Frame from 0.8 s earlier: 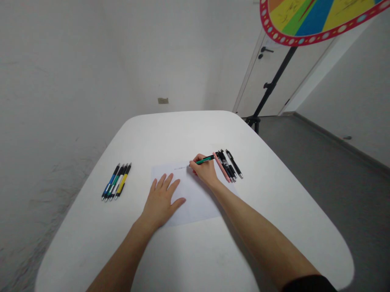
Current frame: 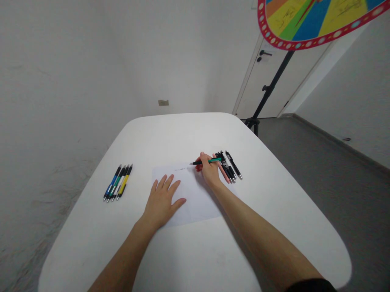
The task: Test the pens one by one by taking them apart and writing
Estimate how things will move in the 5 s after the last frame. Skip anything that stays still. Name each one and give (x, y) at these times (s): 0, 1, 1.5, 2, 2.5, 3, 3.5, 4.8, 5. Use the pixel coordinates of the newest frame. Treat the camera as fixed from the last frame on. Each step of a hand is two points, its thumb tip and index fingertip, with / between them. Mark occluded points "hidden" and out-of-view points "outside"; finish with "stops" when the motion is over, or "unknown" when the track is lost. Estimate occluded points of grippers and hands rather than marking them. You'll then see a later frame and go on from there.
green pen: (208, 161) (226, 163) (216, 162) (217, 165) (216, 166) (221, 169) stops
yellow pen: (125, 182) (125, 182) (125, 182) (125, 182) (125, 182) (125, 182) (132, 179) (200, 180) (200, 180)
right hand: (201, 153)/(198, 163) (227, 154)/(215, 156) (215, 167)/(214, 159) (218, 168)/(217, 164) (217, 167)/(219, 167) (209, 172)/(212, 174) (205, 174)/(207, 177) (193, 180)/(192, 182) (192, 181)/(195, 183)

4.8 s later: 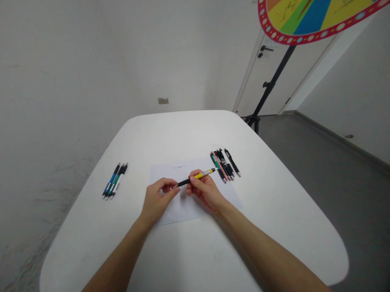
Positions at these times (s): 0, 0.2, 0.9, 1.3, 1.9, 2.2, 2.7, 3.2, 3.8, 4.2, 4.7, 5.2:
silver pen tip cone: (175, 187) (175, 186) (174, 187) (175, 185) (174, 186) (176, 187) (176, 186) (175, 186) (177, 185) (166, 183) (167, 183) hidden
left hand: (177, 188)/(177, 187) (176, 186)/(177, 188) (172, 184)/(175, 196) (175, 186)/(174, 187) (176, 187)/(177, 187) (173, 184)/(176, 195) (177, 187)/(178, 190) (177, 187)/(178, 188) (177, 187)/(178, 186) (168, 184)/(169, 184) (168, 184)/(170, 183) (169, 182)/(171, 174)

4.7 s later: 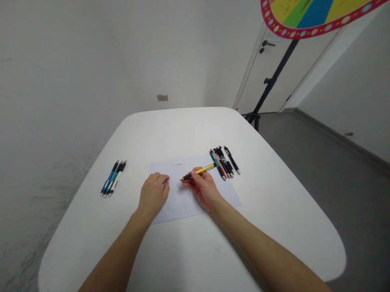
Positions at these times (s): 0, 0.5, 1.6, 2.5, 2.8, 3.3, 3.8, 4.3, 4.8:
yellow pen: (199, 171) (199, 171) (200, 170) (206, 167) stops
thin ink refill: hidden hidden (180, 178) (185, 173) stops
left hand: (166, 182)/(169, 180) (167, 179)/(170, 171) (173, 180)/(174, 183) (169, 179)/(170, 182) (170, 179)/(170, 182) (176, 185)/(173, 184) (175, 183)/(177, 179) (168, 182)/(170, 176) (170, 180)/(169, 171)
right hand: (192, 171)/(193, 172) (192, 171)/(194, 173) (193, 170)/(196, 171) (199, 164)/(201, 168) stops

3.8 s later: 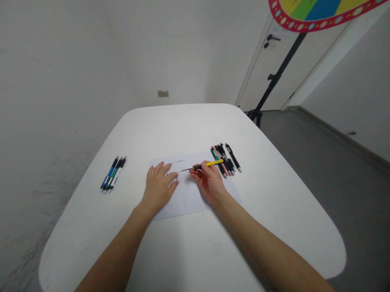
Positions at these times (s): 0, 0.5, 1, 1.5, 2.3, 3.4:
thin ink refill: (186, 170) (186, 170) (186, 170) (181, 175) (171, 164) (179, 172)
left hand: (175, 180)/(177, 176) (168, 178)/(170, 173) (170, 177)/(169, 168) (174, 177)/(174, 177) (159, 171)/(160, 172) (178, 186)/(187, 182)

